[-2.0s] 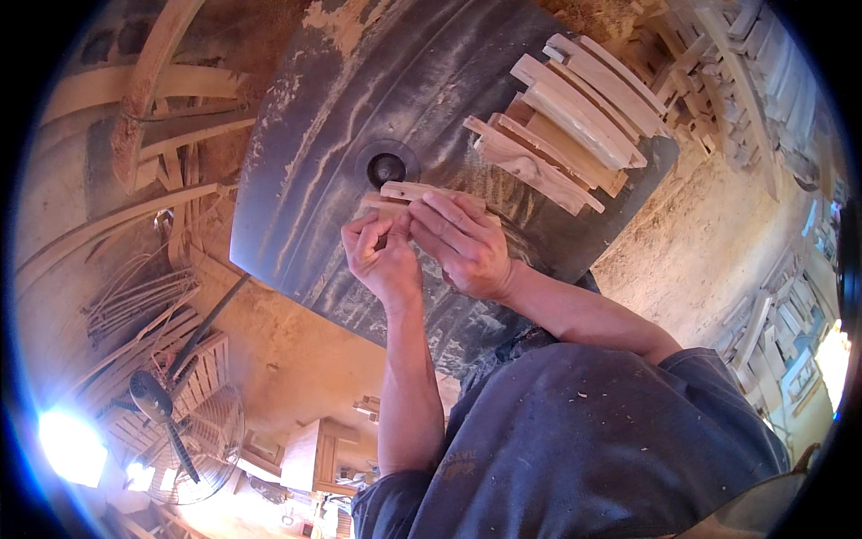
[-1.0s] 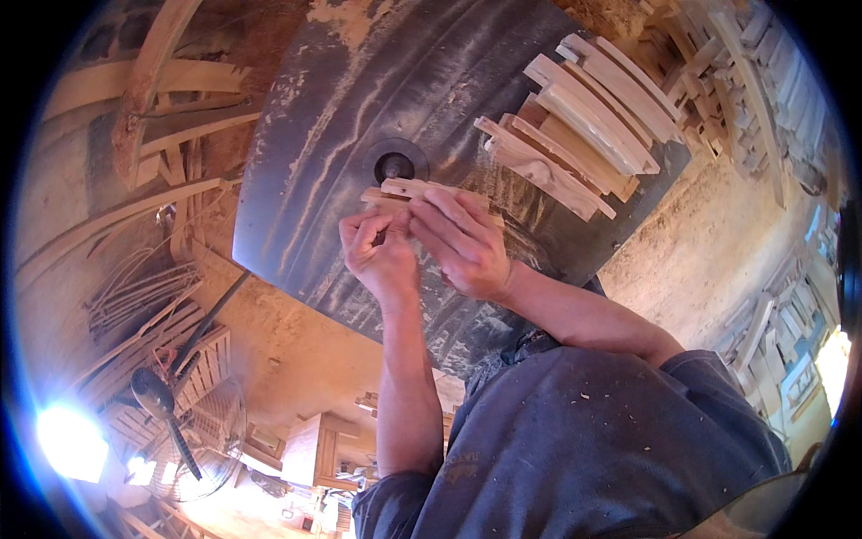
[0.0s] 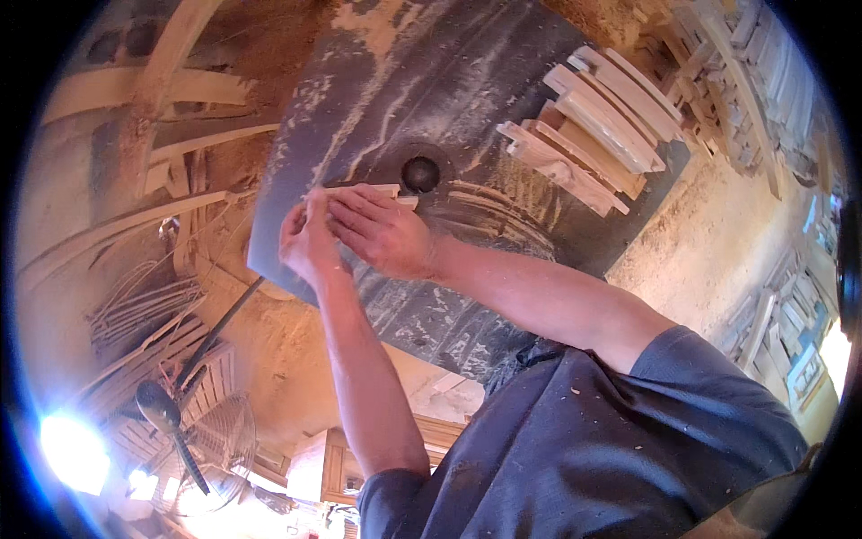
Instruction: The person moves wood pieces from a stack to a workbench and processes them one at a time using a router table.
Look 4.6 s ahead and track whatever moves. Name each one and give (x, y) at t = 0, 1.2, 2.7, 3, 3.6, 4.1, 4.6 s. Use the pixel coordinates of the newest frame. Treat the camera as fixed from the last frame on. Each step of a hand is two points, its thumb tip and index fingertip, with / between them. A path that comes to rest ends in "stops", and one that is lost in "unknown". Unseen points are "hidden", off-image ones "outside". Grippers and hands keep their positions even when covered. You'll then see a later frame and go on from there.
grooved wood piece with tenons: (361, 201) (364, 327) (395, 323) (392, 328) (392, 316) (458, 248) (466, 240)
left hand: (327, 192)/(305, 202) (331, 334)/(294, 308) (379, 303)/(337, 301) (377, 304)/(335, 302) (376, 293)/(333, 294) (421, 236)/(385, 233) (454, 246)/(445, 245)
right hand: (360, 248)/(340, 219) (416, 360)/(393, 322) (542, 245)/(544, 238) (549, 228)/(551, 220) (561, 240)/(563, 230) (570, 316)/(566, 314) (490, 280)/(479, 263)

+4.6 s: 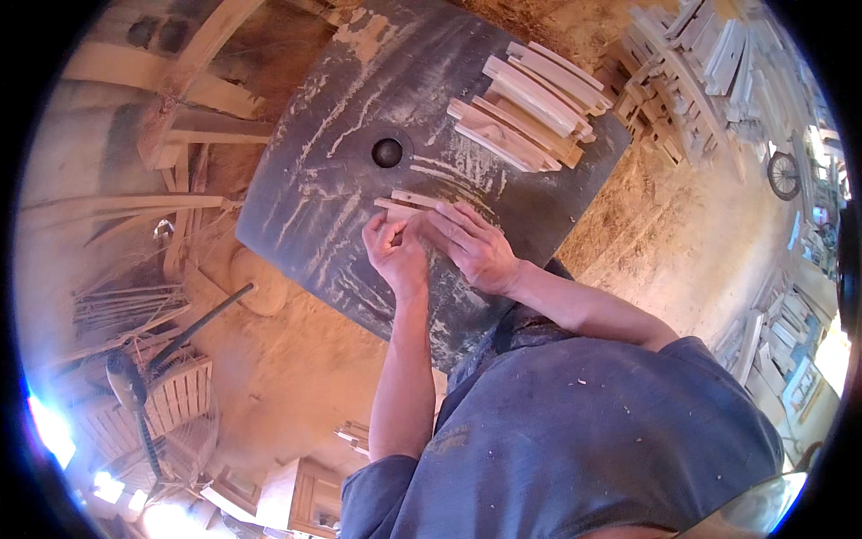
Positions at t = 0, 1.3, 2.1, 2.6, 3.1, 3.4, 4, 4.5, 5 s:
grooved wood piece with tenons: (424, 212) (365, 170) (394, 232) (408, 232) (419, 191) (415, 178) (414, 173) (399, 170) (361, 173)
left hand: (415, 222)/(407, 220) (348, 191)/(344, 192) (454, 283)/(457, 276) (396, 256)/(393, 259) (412, 211)/(406, 217) (405, 202)/(400, 203) (400, 195)/(393, 196) (382, 194)/(377, 195) (342, 197)/(341, 198)
right hand: (445, 247)/(433, 227) (369, 202)/(359, 184) (459, 228)/(444, 225) (439, 272)/(422, 248) (434, 227)/(424, 199) (424, 215)/(417, 188) (417, 210)/(411, 182) (399, 205)/(393, 180) (360, 203)/(354, 181)

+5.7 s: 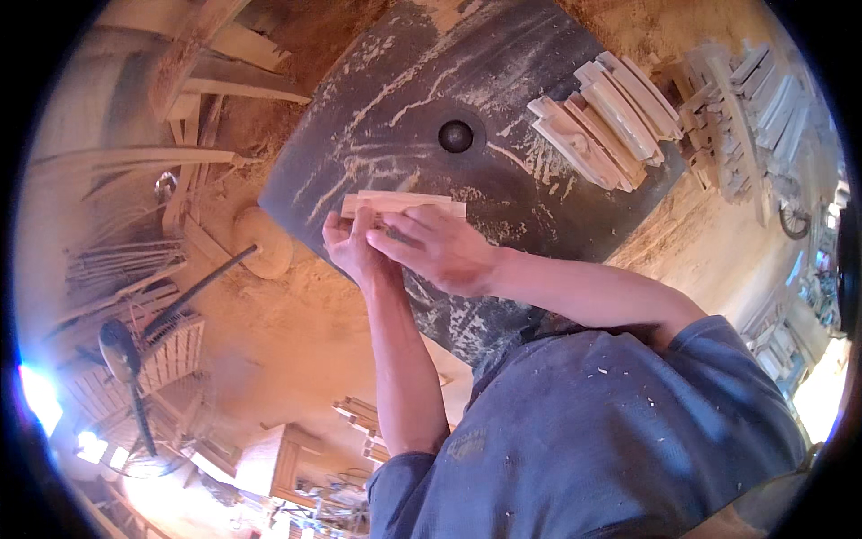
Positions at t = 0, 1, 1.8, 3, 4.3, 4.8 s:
grooved wood piece with tenons: (403, 208) (559, 281) (572, 246) (508, 34) stops
grooved wood piece with tenons: (575, 144) (575, 144) (575, 144) (569, 140) (497, 195) (481, 176)
left hand: (362, 203)/(347, 203) (601, 395)/(547, 266) (605, 286)/(542, 215) (537, 292)/(523, 255) (474, 203)/(466, 206) (455, 186)/(448, 189)
right hand: (411, 258)/(381, 227) (655, 372)/(598, 321) (630, 295)/(596, 269) (589, 178)/(591, 127) (506, 230)/(499, 191) (489, 211)/(486, 169)

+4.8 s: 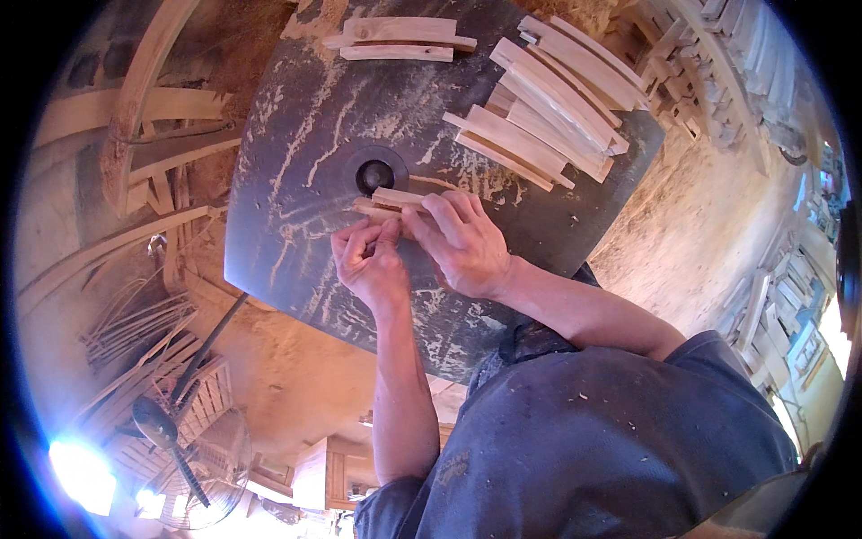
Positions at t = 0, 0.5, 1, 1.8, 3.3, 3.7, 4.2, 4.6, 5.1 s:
grooved wood piece with tenons: (415, 212) (409, 208) (380, 201) (300, 212) (430, 215) (413, 206) (403, 202) (382, 202) (342, 203)
left hand: (394, 225)/(388, 231) (390, 225)/(382, 230) (362, 222)/(357, 228) (273, 233)/(263, 230) (409, 236)/(404, 241) (395, 227)/(390, 227) (385, 224)/(381, 228) (366, 223)/(364, 224) (328, 226)/(325, 225)
right hand: (430, 251)/(413, 211) (430, 253)/(405, 210) (400, 245)/(375, 208) (298, 244)/(269, 215) (448, 252)/(433, 211) (435, 248)/(416, 201) (428, 248)/(406, 198) (404, 237)/(380, 196) (355, 234)/(334, 203)

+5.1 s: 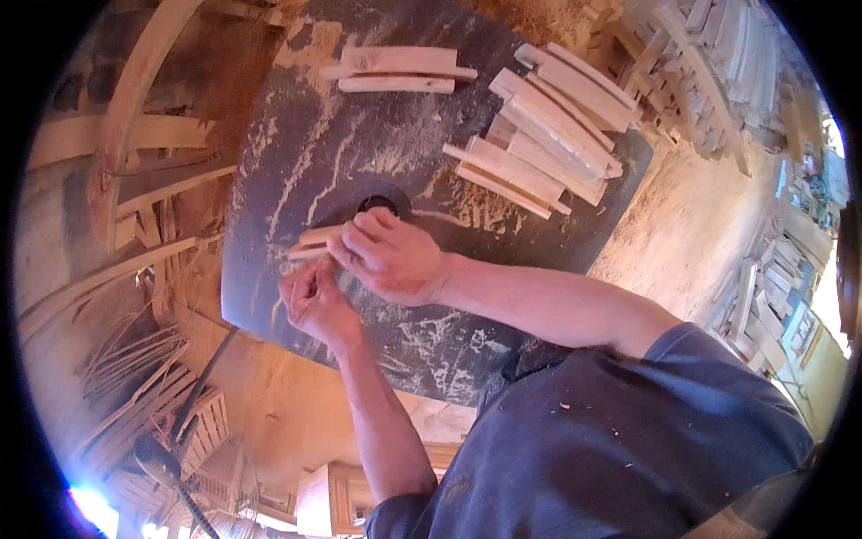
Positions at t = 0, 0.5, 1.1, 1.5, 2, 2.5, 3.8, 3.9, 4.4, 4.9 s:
grooved wood piece with tenons: (397, 70) (397, 70) (397, 70) (352, 18) (687, 157) (674, 252) (687, 259) (713, 237) (751, 130) (745, 121)
grooved wood piece with tenons: (342, 240) (290, 244) (371, 94) (353, 42) (679, 169) (657, 277) (680, 268) (708, 242) (750, 127) (743, 118)
left hand: (328, 262)/(324, 262) (267, 286)/(266, 280) (355, 316)/(348, 309) (367, 329)/(359, 320) (490, 326)/(489, 319) (638, 321)/(606, 277) (634, 318)/(625, 285) (599, 321)/(582, 289) (597, 305)/(580, 289) (627, 285)/(604, 268)
right hand: (358, 271)/(335, 241) (312, 262)/(277, 233) (420, 106)/(377, 58) (408, 58)/(381, 13) (677, 205)/(700, 151) (666, 311)/(664, 243) (678, 304)/(690, 247) (708, 272)/(717, 232) (739, 140)/(761, 138) (748, 129)/(747, 129)

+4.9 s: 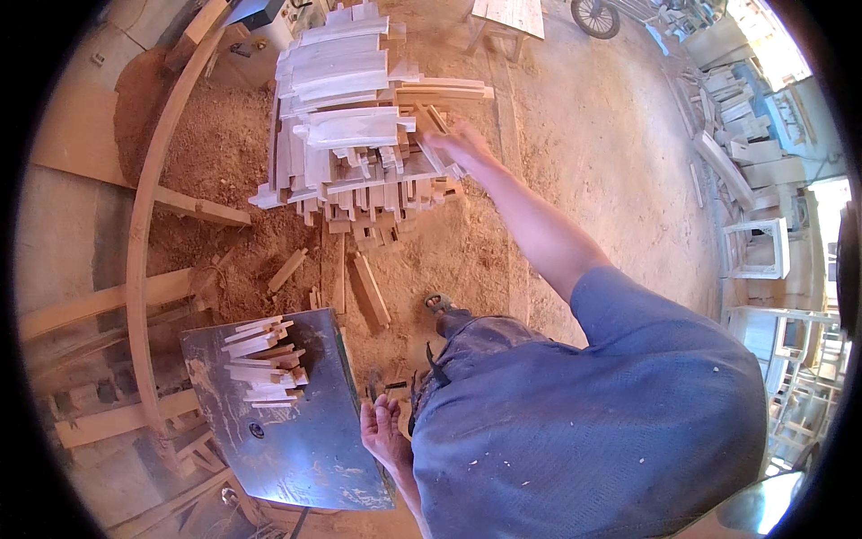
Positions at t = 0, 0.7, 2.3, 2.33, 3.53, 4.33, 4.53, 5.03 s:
grooved wood piece with tenons: (261, 375) (258, 370) (286, 434) (286, 434) (267, 441) (291, 447) (298, 443) (293, 436)
left hand: (378, 407)/(370, 399) (384, 434)/(372, 428) (283, 443)/(280, 446) (283, 443)/(280, 446) (264, 453)/(263, 455) (306, 455)/(291, 452) (311, 455)/(294, 455) (291, 447)/(289, 449)
right hand: (430, 139)/(457, 120) (303, 394)/(281, 383) (300, 448)/(269, 432) (299, 447)/(269, 432) (268, 454)/(250, 447) (295, 436)/(297, 429) (316, 438)/(303, 427) (301, 447)/(277, 435)

